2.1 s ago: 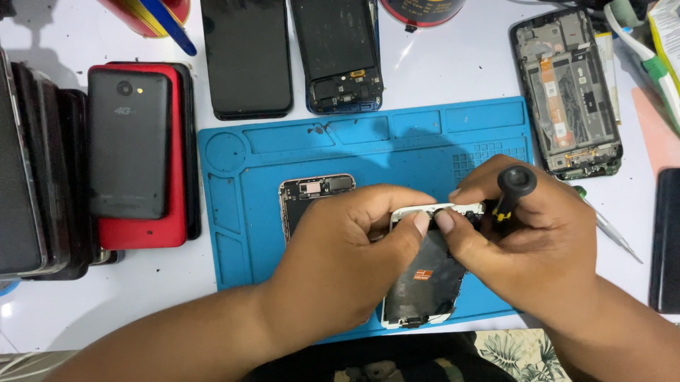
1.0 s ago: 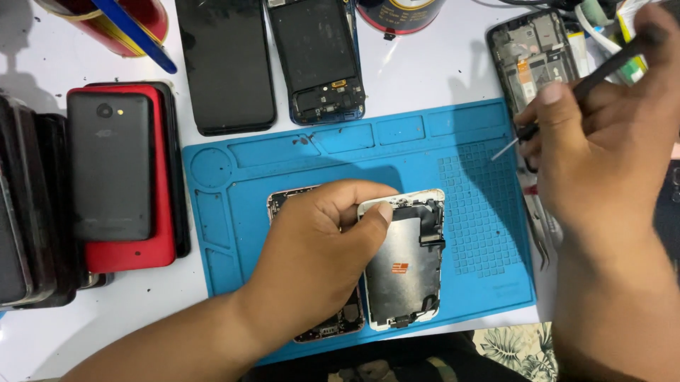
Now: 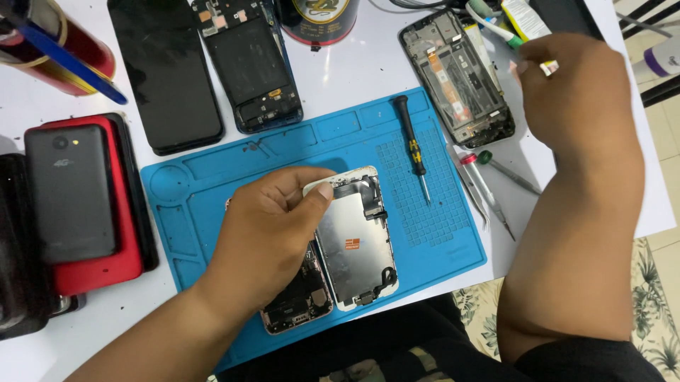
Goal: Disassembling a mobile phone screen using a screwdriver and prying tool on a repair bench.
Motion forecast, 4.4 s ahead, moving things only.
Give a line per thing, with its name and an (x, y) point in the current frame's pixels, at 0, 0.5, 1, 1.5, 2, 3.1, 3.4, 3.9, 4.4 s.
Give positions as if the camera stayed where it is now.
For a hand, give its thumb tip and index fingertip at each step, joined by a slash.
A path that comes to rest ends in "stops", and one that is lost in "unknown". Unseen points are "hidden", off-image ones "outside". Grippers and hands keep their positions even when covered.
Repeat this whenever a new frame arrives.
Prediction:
white-framed phone screen assembly: (353, 239) (352, 241) (350, 245) (347, 237) (344, 227) stops
silver screwdriver with blue cap: hidden (502, 36) (501, 36) (449, 47) (432, 59) (421, 87) (427, 64) (426, 63) (430, 52)
green and white toothbrush: (523, 48) (523, 45) (512, 42) (497, 38) (469, 31) stops
left hand: (327, 187)/(344, 184) (327, 188)/(342, 185) (325, 191)/(341, 185) (322, 186)/(339, 182) (318, 181)/(336, 180) stops
right hand: (528, 66)/(525, 55) (519, 51)/(508, 35) (498, 42)/(500, 34) (470, 14)/outside (433, 45)/(449, 8) (382, 110)/(389, 70) (387, 86)/(401, 82) (392, 78)/(405, 81) (402, 60)/outside

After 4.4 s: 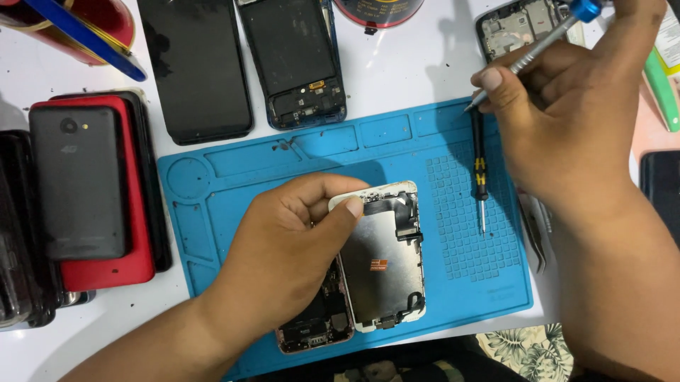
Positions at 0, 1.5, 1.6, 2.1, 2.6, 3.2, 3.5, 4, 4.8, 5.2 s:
white-framed phone screen assembly: (379, 258) (378, 258) (378, 258) (379, 259) (370, 263) (365, 264) (365, 265) (368, 269) (364, 258) (378, 260)
silver screwdriver with blue cap: (528, 58) (521, 60) (522, 60) (539, 176) (490, 228) (484, 221) (484, 217) (480, 226) (491, 202) (479, 165)
left hand: (356, 201)/(378, 201) (356, 202)/(378, 202) (356, 202)/(378, 202) (356, 202)/(375, 196) (345, 210)/(365, 220) (342, 212)/(359, 227) (341, 211)/(361, 230) (346, 214)/(362, 227) (338, 200)/(361, 196) (359, 197)/(382, 200)
right hand: (484, 63)/outside (483, 60)/outside (483, 58)/outside (514, 190)/(483, 170) (452, 240)/(440, 198) (438, 236)/(433, 188) (435, 232)/(432, 187) (442, 236)/(433, 172) (448, 214)/(432, 176) (481, 171)/(468, 136)

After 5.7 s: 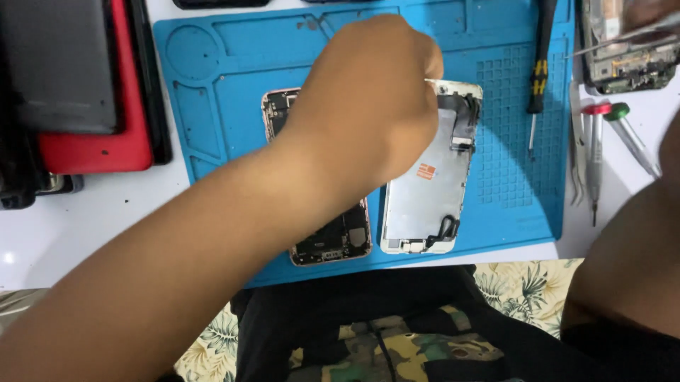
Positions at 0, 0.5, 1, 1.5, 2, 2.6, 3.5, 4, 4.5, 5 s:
silver screwdriver with blue cap: (584, 148) (583, 209) (524, 264) (514, 262) (537, 235) (483, 65) (530, 48) (556, 46) (606, 5) outside
left hand: (388, 104)/(381, 93) (418, 88)/(431, 98) (409, 112)/(388, 134) (442, 155)/(409, 148) (446, 164)/(429, 98) (428, 153)/(427, 83) (420, 159)/(429, 90) (422, 156)/(426, 97) (416, 158)/(423, 96) (417, 165)/(421, 91)

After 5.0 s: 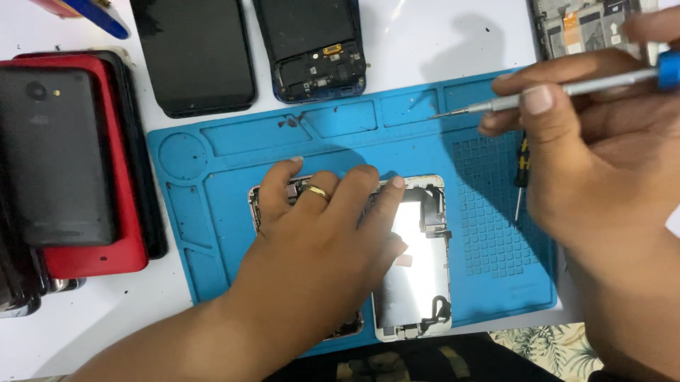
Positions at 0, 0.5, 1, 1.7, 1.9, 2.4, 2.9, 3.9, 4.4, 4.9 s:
silver screwdriver with blue cap: (558, 92) (521, 82) (531, 83) (526, 84) (527, 84) (545, 133) (519, 161) (517, 157) (510, 155) (503, 138)
left hand: (397, 248)/(393, 185) (396, 261)/(392, 181) stops
right hand: (540, 73)/(566, 52) (508, 74)/(565, 51) (527, 63)/(575, 29) (519, 67)/(571, 34) (517, 67)/(572, 35) (505, 133)/(508, 134) (482, 165)/(556, 85) (481, 162)/(554, 84) (476, 157)/(538, 79) (474, 134)/(533, 60)

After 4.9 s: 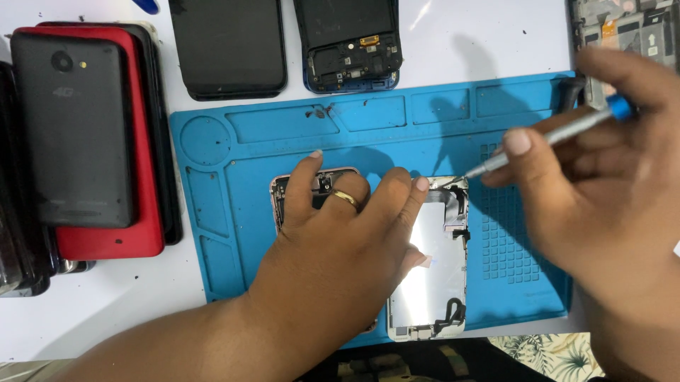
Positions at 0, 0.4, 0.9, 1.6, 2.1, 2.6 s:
silver screwdriver with blue cap: (539, 142) (524, 132) (519, 133) (520, 133) (515, 166) (501, 169)
left hand: (418, 262)/(421, 181) (417, 261)/(421, 182) (417, 260)/(421, 182) (416, 261)/(421, 182) (418, 225)/(417, 184) (421, 219)/(418, 186)
right hand: (509, 136)/(579, 64) (510, 109)/(566, 53) (503, 113)/(565, 47) (506, 110)/(568, 46) (507, 135)/(556, 76) (488, 152)/(527, 95)

